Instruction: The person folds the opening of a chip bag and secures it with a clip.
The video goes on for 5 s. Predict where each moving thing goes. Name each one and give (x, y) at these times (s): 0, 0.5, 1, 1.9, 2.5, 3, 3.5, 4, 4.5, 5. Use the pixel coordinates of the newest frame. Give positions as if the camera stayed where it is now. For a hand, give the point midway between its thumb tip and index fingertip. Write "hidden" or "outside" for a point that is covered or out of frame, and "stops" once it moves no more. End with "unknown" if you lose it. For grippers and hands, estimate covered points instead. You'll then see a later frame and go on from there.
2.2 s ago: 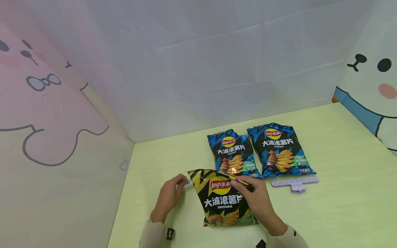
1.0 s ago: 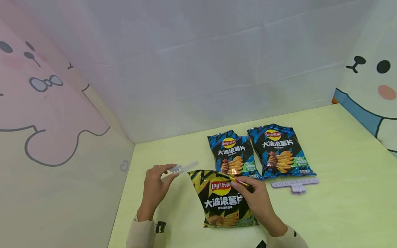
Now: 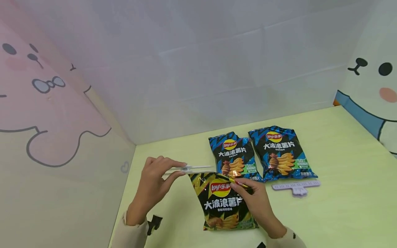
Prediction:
yellow and black Lay's chip bag: (223, 202) (223, 202) (222, 202) (220, 202) (214, 201) (210, 199) (207, 198) (205, 200) (203, 201) (201, 199)
white bag clip: (188, 169) (198, 169) (204, 171) (206, 171) (207, 171) (208, 173) (209, 173) (207, 173) (206, 174) (205, 171)
left hand: (184, 170) (195, 168) (201, 168) (205, 169) (206, 169) (208, 171) (209, 171) (207, 172) (207, 173) (205, 167)
right hand: (230, 183) (230, 182) (229, 183) (230, 179) (231, 180) (231, 180) (230, 180) (224, 188) (224, 189) (215, 192)

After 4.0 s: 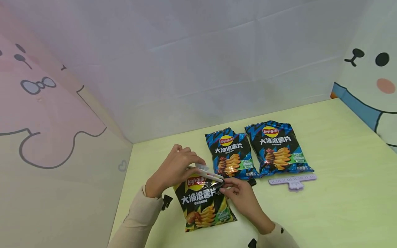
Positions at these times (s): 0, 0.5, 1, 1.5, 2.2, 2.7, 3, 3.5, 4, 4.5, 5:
yellow and black Lay's chip bag: (201, 198) (199, 199) (197, 197) (195, 197) (192, 196) (187, 192) (185, 188) (181, 179) (179, 173) (177, 168) (178, 165)
white bag clip: (202, 171) (202, 172) (200, 169) (196, 168) (194, 166) (187, 163) (186, 159) (182, 151) (181, 146) (180, 142) (184, 143)
left hand: (203, 170) (202, 171) (201, 164) (197, 162) (167, 168) (161, 179) (169, 182) (175, 183) (171, 179) (166, 176) (167, 175)
right hand: (221, 185) (220, 186) (211, 189) (208, 194) (204, 196) (201, 192) (199, 188) (193, 182) (190, 176) (188, 172) (192, 172)

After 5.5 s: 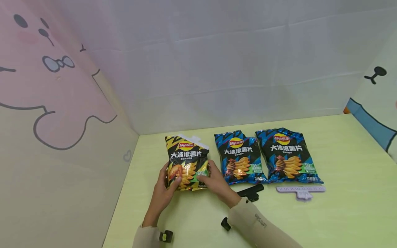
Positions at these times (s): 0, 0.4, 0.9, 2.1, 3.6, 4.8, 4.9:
left hand: (174, 170) (175, 168) (175, 166) (175, 166) (174, 164) (186, 158) (188, 157)
right hand: (200, 168) (199, 168) (200, 167) (200, 168) (200, 165) (212, 159) (215, 158)

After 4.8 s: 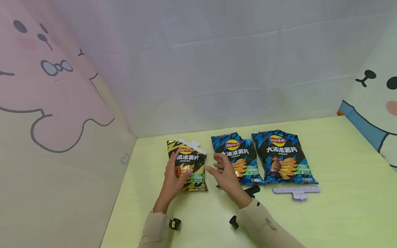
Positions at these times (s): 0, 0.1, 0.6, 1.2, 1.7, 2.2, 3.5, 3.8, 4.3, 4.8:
left hand: (183, 160) (185, 159) (193, 155) (205, 152) (214, 155) (220, 157) (220, 161) (221, 161) (222, 162) (217, 161)
right hand: (209, 160) (211, 159) (225, 155) (235, 154) (244, 153) (247, 154) (249, 158) (250, 158) (246, 157) (245, 157)

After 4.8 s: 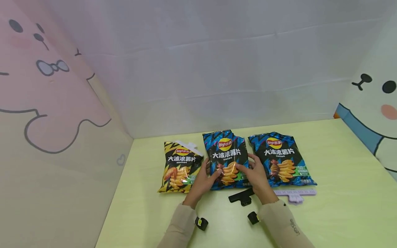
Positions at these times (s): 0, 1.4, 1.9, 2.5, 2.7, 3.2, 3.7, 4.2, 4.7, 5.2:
blue and black Lay's chip bag: (226, 158) (222, 158) (220, 159) (216, 163) (214, 166) (209, 170) (202, 180) (195, 185) (193, 190) (192, 192)
left hand: (214, 163) (207, 162) (204, 163) (199, 168) (198, 170) (192, 175) (186, 184) (179, 187) (178, 188) (168, 173)
right hand: (242, 159) (239, 159) (236, 161) (232, 164) (228, 165) (221, 171) (213, 178) (208, 181) (205, 181) (205, 178)

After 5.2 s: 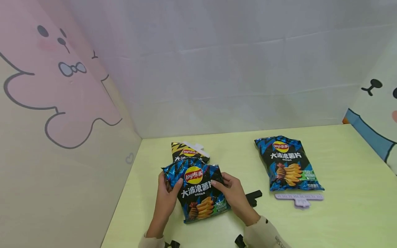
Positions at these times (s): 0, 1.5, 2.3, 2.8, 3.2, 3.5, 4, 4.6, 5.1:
left hand: (174, 172) (190, 160) (190, 162) (190, 164) (191, 165) (190, 166) (194, 168) (194, 163) (193, 167)
right hand: (210, 178) (214, 175) (216, 173) (217, 174) (219, 176) (219, 175) (216, 176) stops

